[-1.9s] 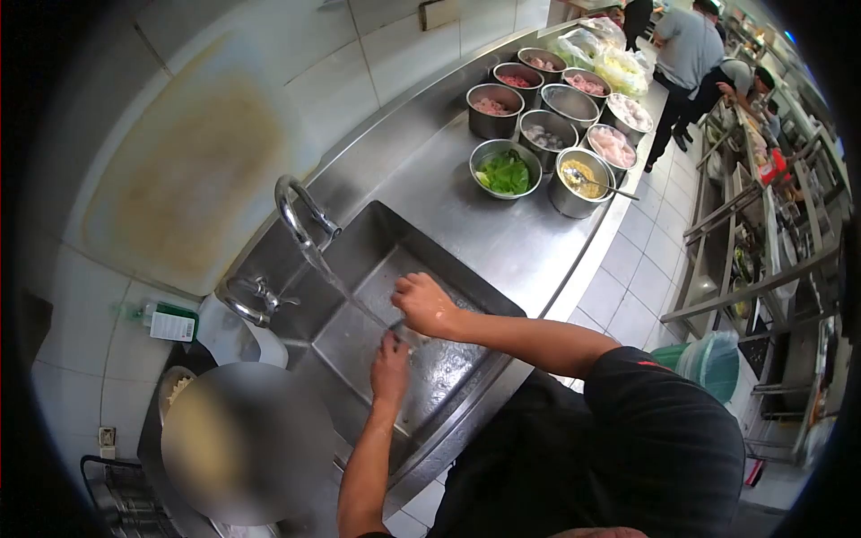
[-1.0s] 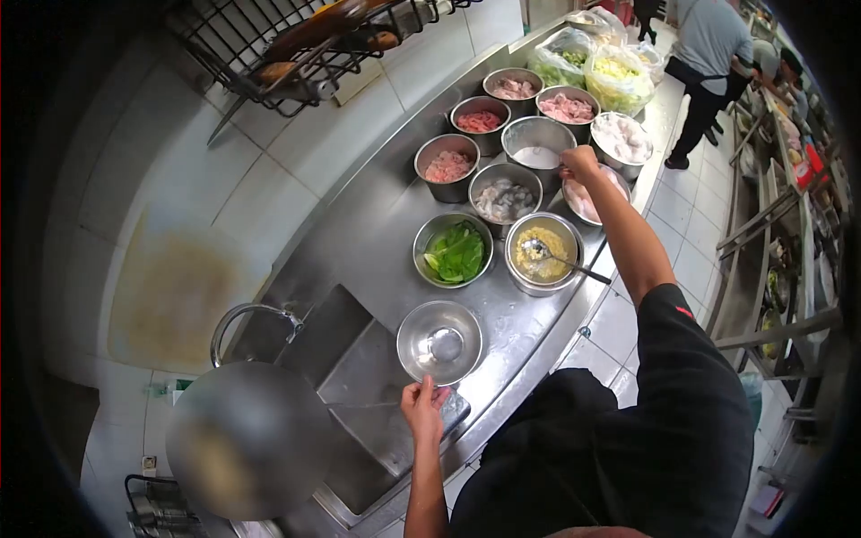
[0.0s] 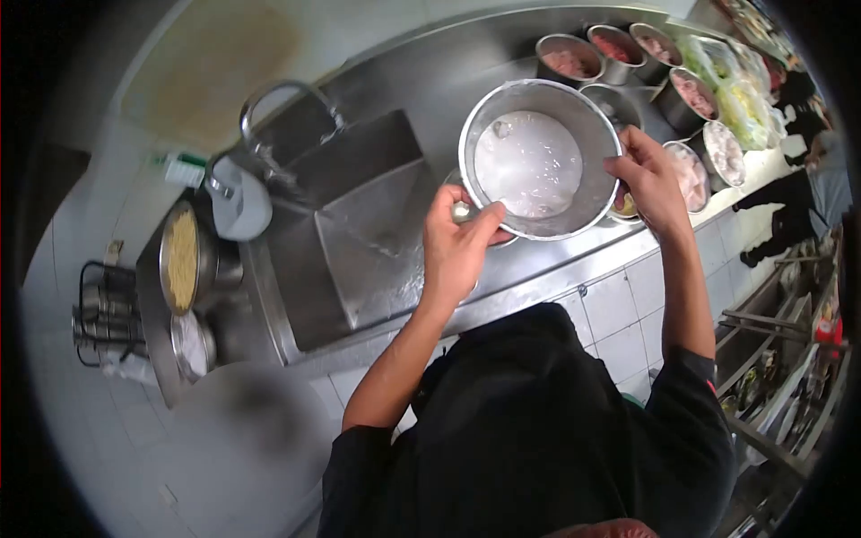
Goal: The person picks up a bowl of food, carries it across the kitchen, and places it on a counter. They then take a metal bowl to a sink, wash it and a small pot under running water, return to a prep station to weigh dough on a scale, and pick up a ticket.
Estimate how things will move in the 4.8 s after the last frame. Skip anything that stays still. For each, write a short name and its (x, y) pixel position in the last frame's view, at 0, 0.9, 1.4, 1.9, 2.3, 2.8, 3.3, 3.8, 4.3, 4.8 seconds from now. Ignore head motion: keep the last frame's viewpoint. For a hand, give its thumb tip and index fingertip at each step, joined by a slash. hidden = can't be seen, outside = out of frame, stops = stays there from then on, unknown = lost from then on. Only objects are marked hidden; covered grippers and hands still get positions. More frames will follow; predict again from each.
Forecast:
small cylindrical steel pot: (541, 160) (356, 301) (409, 273) (406, 252) (355, 219) (372, 233) (355, 250) (344, 244) (336, 228) (350, 224)
small pale food scrap: (502, 129) (402, 233) (448, 220) (675, 166) (748, 239) outside hidden hidden hidden hidden
left hand: (494, 207)/(482, 203) (385, 304)/(369, 306) (392, 302)/(379, 300) (382, 302)/(370, 300) (333, 259)/(330, 255) (346, 221)/(346, 210) (340, 245)/(344, 244) (334, 265)/(329, 268) (321, 242)/(320, 242) (326, 221)/(325, 211)
right hand: (611, 161)/(615, 158) (396, 241)/(396, 232) (458, 236)/(459, 230) (687, 180)/(684, 171) (746, 251)/(747, 243) outside (525, 340)/(536, 322) (342, 225)/(340, 224) (360, 243)/(365, 236) (348, 255)/(355, 259)

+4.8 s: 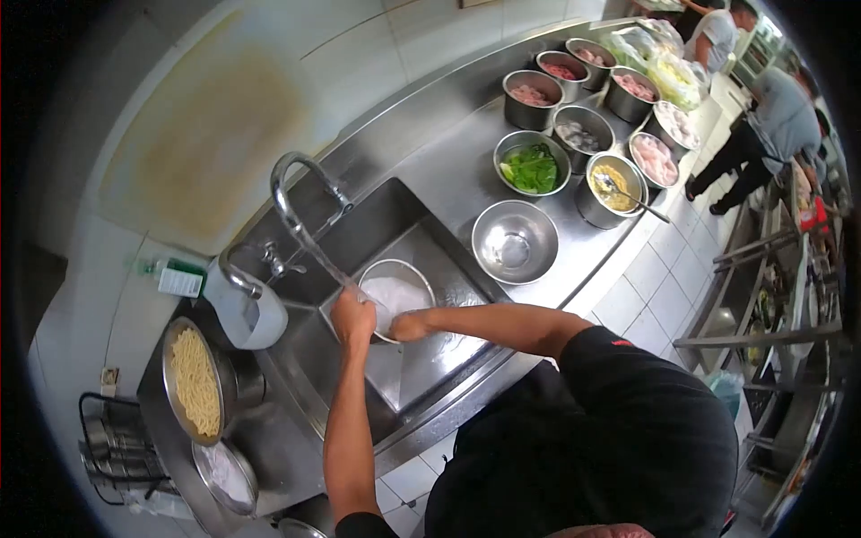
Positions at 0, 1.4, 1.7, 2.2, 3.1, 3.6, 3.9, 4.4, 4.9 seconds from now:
small cylindrical steel pot: (396, 299) (411, 318) (410, 314) (388, 322) (401, 321) (387, 323) (386, 331) (424, 335) (430, 342)
left hand: (362, 304)/(357, 295) (381, 312)/(377, 303) (376, 311)/(372, 305) (355, 317)/(353, 312) (371, 314)/(369, 306) (369, 316)/(364, 304) (358, 331)/(352, 324) (413, 368)/(414, 368) (408, 357)/(412, 353)
right hand: (389, 335)/(395, 337) (389, 349)/(390, 347) (407, 327)/(407, 320) (398, 354)/(400, 352) (385, 352)/(385, 358) (374, 346)/(374, 346) (386, 320)/(384, 317) (243, 320)/(239, 308) (224, 317)/(217, 306)

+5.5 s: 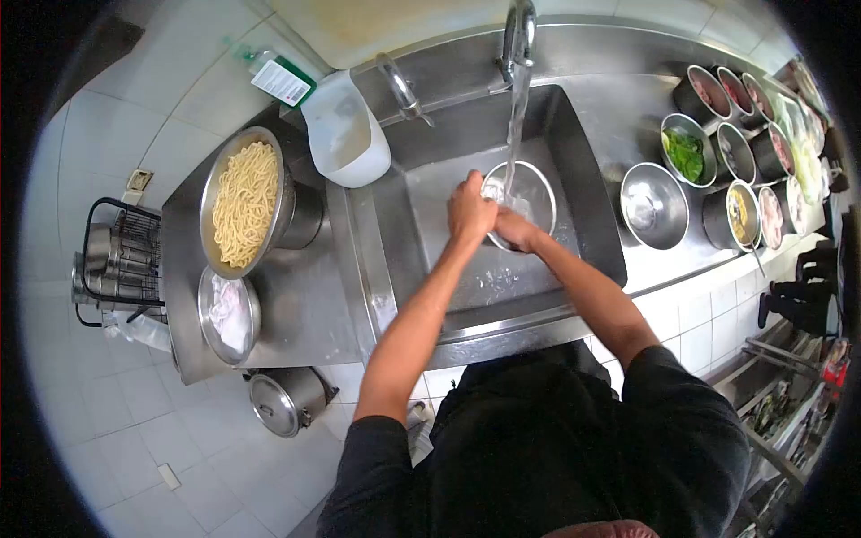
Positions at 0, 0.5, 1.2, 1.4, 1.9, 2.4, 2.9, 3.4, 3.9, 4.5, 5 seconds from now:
small cylindrical steel pot: (518, 206) (509, 207) (494, 233) (477, 234) (482, 246) (489, 233) (492, 238) (506, 220) (496, 225) (508, 228) (494, 190)
blue-green scouring sponge: hidden hidden (502, 190) (499, 193) (490, 199) (509, 185) hidden hidden hidden (526, 165) (489, 250)
left hand: (482, 198)/(479, 192) (503, 181)/(495, 174) (489, 215)/(481, 208) (488, 212)/(483, 203) (482, 234)/(478, 228) (489, 230)/(480, 215) (507, 212)/(498, 199) (508, 189)/(500, 181) (509, 191)/(504, 183) (508, 177)/(498, 170) (504, 201)/(498, 179)
right hand: (488, 224)/(481, 220) (492, 185)/(486, 177) (512, 199)/(503, 179) (495, 198)/(485, 186) (502, 200)/(493, 189) (505, 188)/(502, 174) (495, 227)/(483, 220) (502, 195)/(492, 188) (510, 226)/(494, 218) (524, 199)/(532, 169) (487, 220)/(479, 223)

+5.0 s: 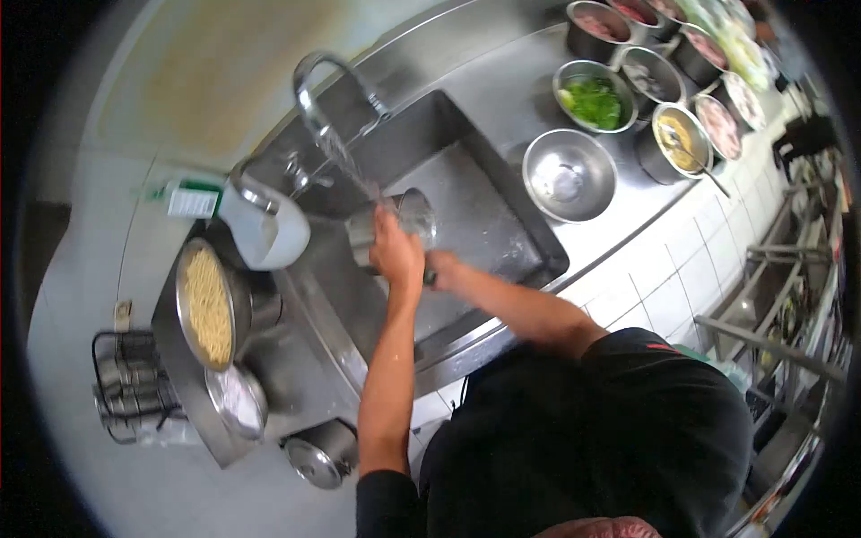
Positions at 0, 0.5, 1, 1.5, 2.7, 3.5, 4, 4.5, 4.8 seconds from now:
small cylindrical steel pot: (391, 231) (396, 221) (427, 255) (399, 250) (420, 239) (418, 243) (412, 236) (433, 251) (427, 255)
blue-green scouring sponge: (429, 274) (433, 192) hidden hidden (445, 252) (465, 259) (455, 236) (434, 243) (393, 253)
left hand: (404, 238)/(391, 219) (414, 263)/(406, 254) (390, 252)/(402, 260) (409, 241)/(418, 238) (423, 233)/(430, 242) (396, 253)/(412, 252) (431, 253)/(430, 252) (431, 289)/(435, 284) (427, 293)/(429, 290)
right hand: (418, 248)/(412, 252) (425, 210)/(434, 195) (425, 213)/(425, 222) (414, 242)/(429, 233) (431, 255)/(444, 247) (465, 230)/(448, 238) (464, 245)/(453, 223) (444, 243)/(435, 236) (398, 260)/(387, 247)

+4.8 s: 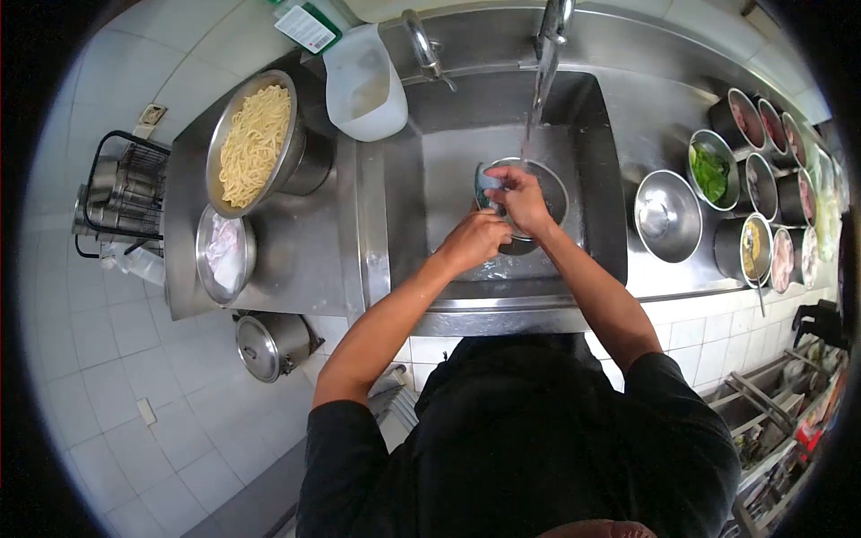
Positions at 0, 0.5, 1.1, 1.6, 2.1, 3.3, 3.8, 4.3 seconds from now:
small cylindrical steel pot: (525, 206) (511, 233) (497, 194) (533, 249) (535, 200) (425, 251) (213, 299) (175, 290)
blue-green scouring sponge: (488, 186) (498, 193) (532, 196) (324, 74) hidden hidden hidden hidden
left hand: (504, 240)/(508, 238) (496, 262)/(497, 259) (521, 179)/(521, 170) (532, 211)/(525, 208) (538, 179)/(528, 159) (377, 289)/(407, 278) (214, 338)/(220, 313) (158, 305)/(170, 295)
right hand: (490, 195)/(486, 177) (500, 200)/(497, 184) (518, 189)/(528, 182) (324, 89)/(326, 69) (512, 163)/(503, 159) (540, 79)/(546, 76) (530, 249)/(530, 250) (360, 214)/(364, 205)

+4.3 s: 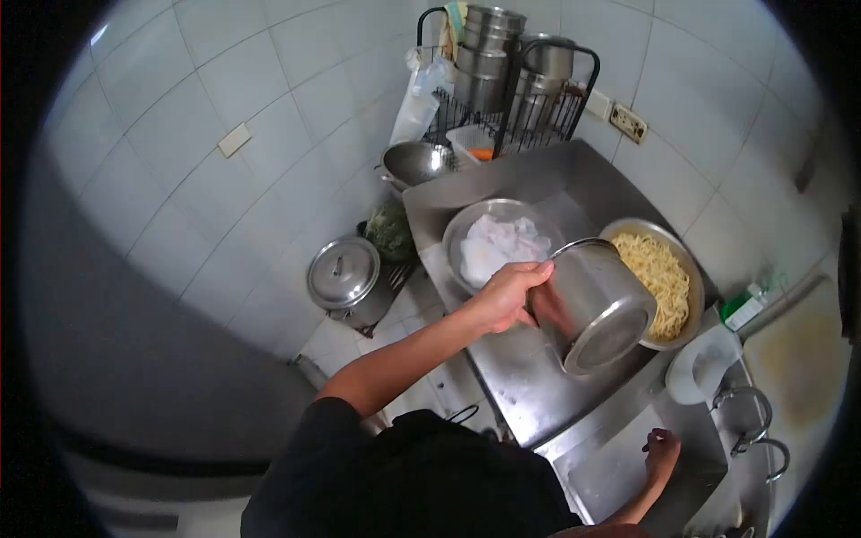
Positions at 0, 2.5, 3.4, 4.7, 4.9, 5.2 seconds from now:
left hand: (546, 260)/(558, 277) (311, 142)/(315, 144) (341, 162)/(344, 165) (468, 239)/(453, 226) (495, 287)/(491, 271) (522, 373)/(547, 366)
right hand: (653, 437)/(655, 433) (509, 266)/(513, 268) (492, 270)/(495, 274) (524, 421)/(528, 419) (521, 458)/(525, 455) (484, 527)/(491, 524)

